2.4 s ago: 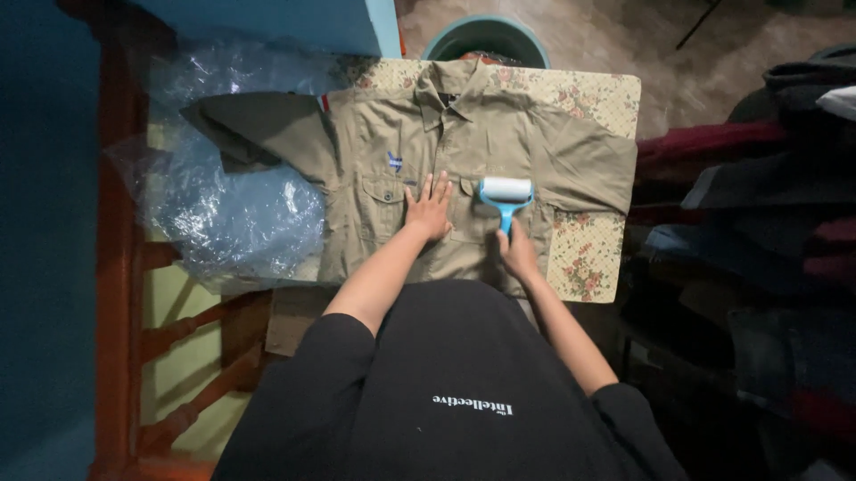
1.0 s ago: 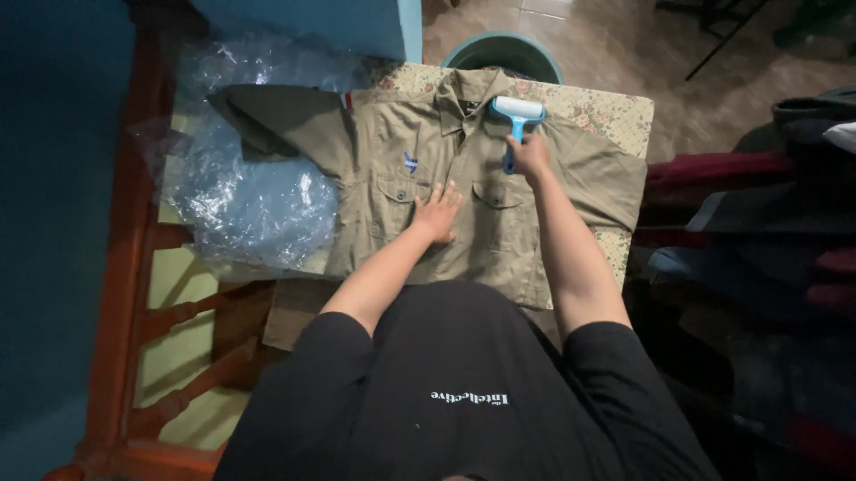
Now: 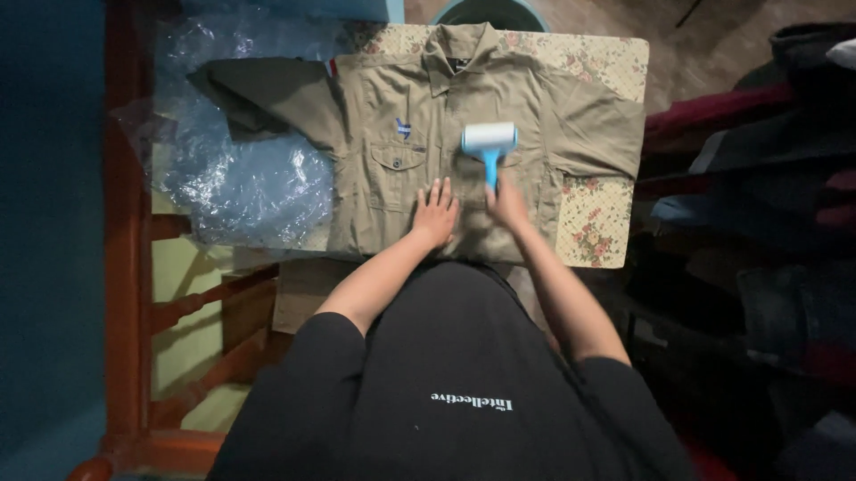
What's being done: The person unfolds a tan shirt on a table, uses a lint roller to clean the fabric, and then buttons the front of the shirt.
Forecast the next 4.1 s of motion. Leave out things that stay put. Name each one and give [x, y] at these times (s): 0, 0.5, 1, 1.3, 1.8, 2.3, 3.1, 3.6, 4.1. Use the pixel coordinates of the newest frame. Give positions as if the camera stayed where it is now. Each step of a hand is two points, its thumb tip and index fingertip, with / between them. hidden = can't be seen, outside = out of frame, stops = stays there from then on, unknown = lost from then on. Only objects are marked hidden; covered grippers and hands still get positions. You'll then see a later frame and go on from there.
blue lint roller with white roll: [490, 148] [519, 146] [531, 203] [550, 159] [560, 138] [592, 136] [438, 136] [426, 108] [422, 75]
left hand: [451, 237]/[456, 196] [455, 239]/[457, 195] [453, 239]/[455, 195] [453, 238]/[455, 194] [432, 227]/[423, 189] [446, 222]/[445, 184] [400, 223]/[376, 170] stops
right hand: [486, 185]/[494, 174] [512, 179]/[519, 169] [524, 237]/[531, 225] [542, 192]/[549, 180] [547, 175]/[559, 174] [573, 170]/[581, 170] [436, 167]/[442, 168] [418, 141]/[428, 140] [418, 103]/[429, 105]

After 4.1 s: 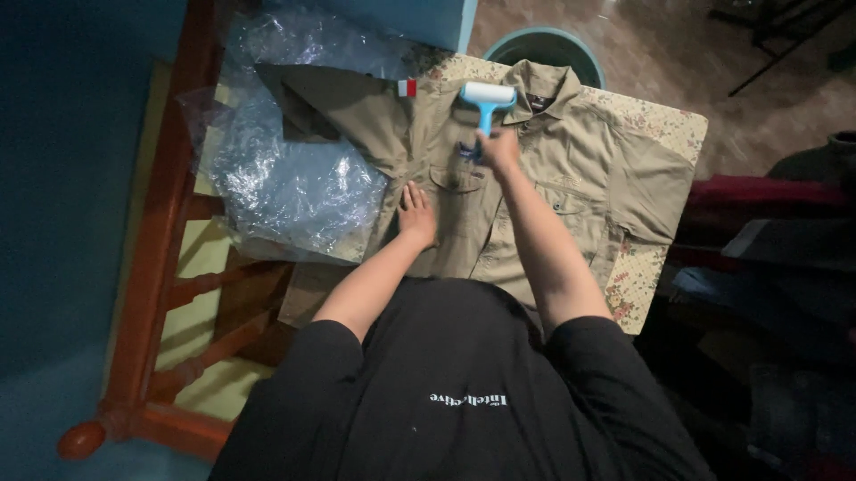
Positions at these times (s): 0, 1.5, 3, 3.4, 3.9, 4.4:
blue lint roller with white roll: [487, 106] [485, 137] [441, 193] [471, 223] [531, 219] [531, 252]
left hand: [437, 240]/[421, 191] [435, 245]/[426, 198] [412, 182]/[403, 177] [437, 207]/[430, 200] [489, 281]/[495, 260] [479, 269]/[485, 257]
right hand: [477, 132]/[486, 135] [480, 170]/[488, 175] [427, 218]/[437, 220] [469, 257]/[475, 256] [526, 250]/[527, 248] [530, 283]/[533, 279]

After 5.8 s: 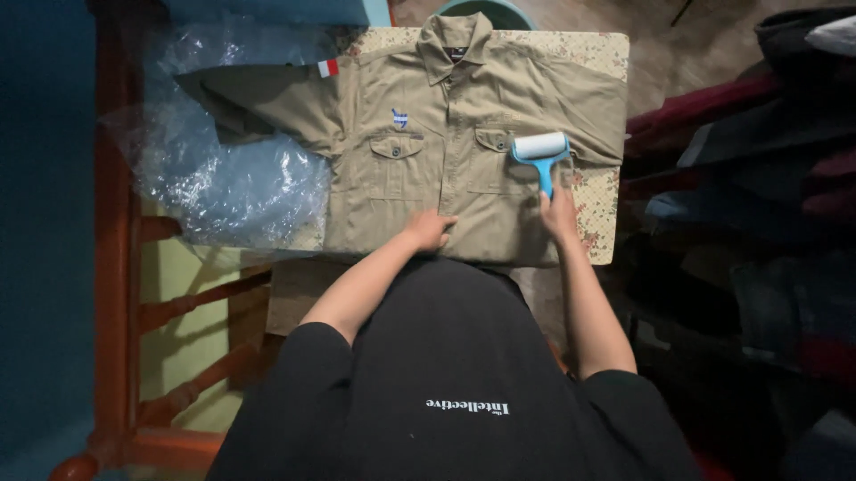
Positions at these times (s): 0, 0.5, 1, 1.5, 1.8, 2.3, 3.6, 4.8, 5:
blue lint roller with white roll: [542, 158] [550, 176] [563, 171] stops
left hand: [449, 237]/[458, 219] [444, 218]/[436, 203] [446, 221]/[442, 219] [420, 214]/[415, 213] [417, 208]/[411, 204] [430, 184]/[426, 180] [448, 106]/[446, 88] [446, 87]/[447, 75] [443, 83]/[447, 75]
right hand: [544, 194]/[548, 193] [548, 212]/[557, 211] [555, 203]/[564, 204] [474, 184]/[481, 182] [453, 213]/[445, 206] [458, 179]/[459, 176] [455, 95]/[454, 96] [464, 92]/[466, 89] [460, 93]/[461, 90]

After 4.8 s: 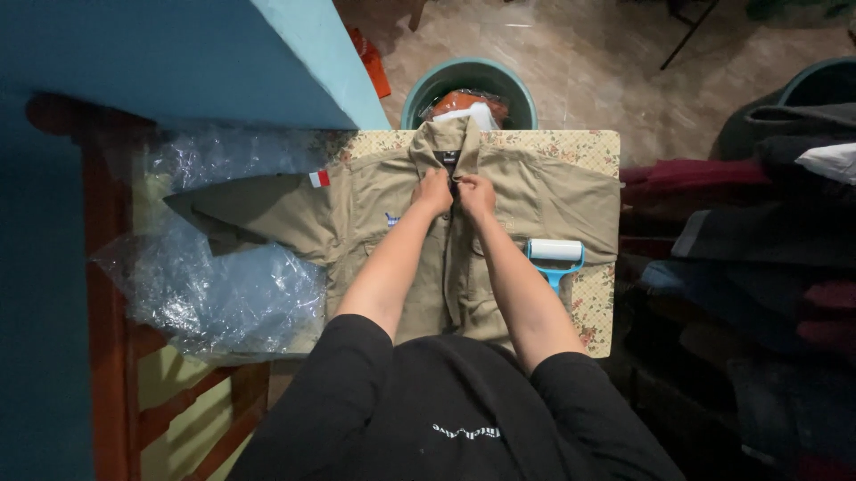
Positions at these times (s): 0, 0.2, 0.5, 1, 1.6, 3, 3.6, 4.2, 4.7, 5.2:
tan button-up shirt: [451, 238] [450, 239] [450, 237] [452, 237] [454, 254] stops
left hand: [442, 191]/[443, 175] [439, 190]/[443, 178] [441, 186]/[442, 188] [452, 189]/[455, 190] [454, 201]/[456, 197] [462, 208]/[463, 205] [458, 211]/[461, 204] [458, 217]/[461, 214] [451, 201]/[455, 201] [436, 238]/[438, 225]
right hand: [460, 182]/[461, 177] [456, 186]/[457, 181] [456, 186]/[457, 184] [459, 190]/[460, 186] [461, 225]/[457, 215] [462, 217]/[465, 213] [464, 218]/[462, 221] [462, 228]/[465, 226] [465, 221]/[465, 220] [472, 251]/[476, 234]

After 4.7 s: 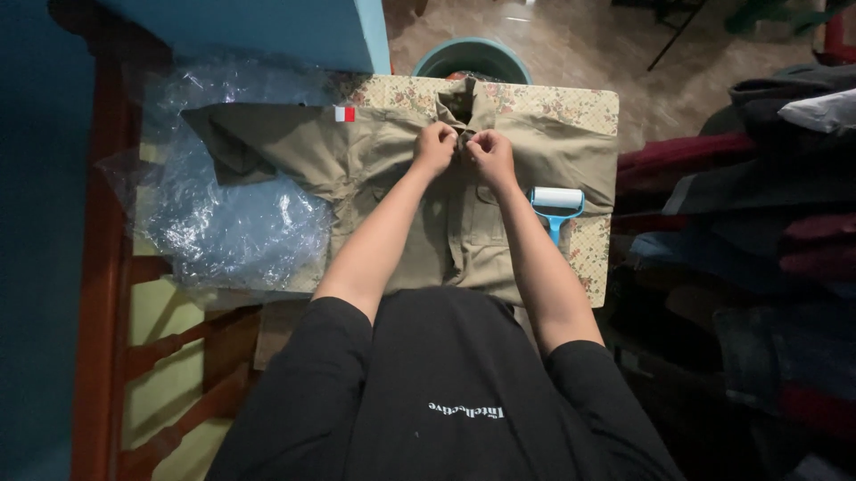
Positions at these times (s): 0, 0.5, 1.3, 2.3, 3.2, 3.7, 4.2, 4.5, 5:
blue lint roller with white roll: [555, 212] [555, 212] [513, 177] [441, 126] [524, 167] stops
left hand: [453, 135]/[457, 135] [436, 176]/[438, 165] [444, 221]/[445, 191] [442, 231]/[447, 196] [447, 227]/[456, 211] [441, 221]/[442, 215] [438, 208]/[437, 210] [443, 188]/[443, 183] [446, 158]/[447, 169]
right hand: [468, 143]/[468, 144] [470, 184]/[474, 170] [503, 203]/[515, 200] [443, 146]/[446, 145] [472, 196]/[473, 176] [460, 199]/[460, 189] [448, 163]/[450, 157] [460, 170]/[462, 167] [461, 165]/[460, 165]

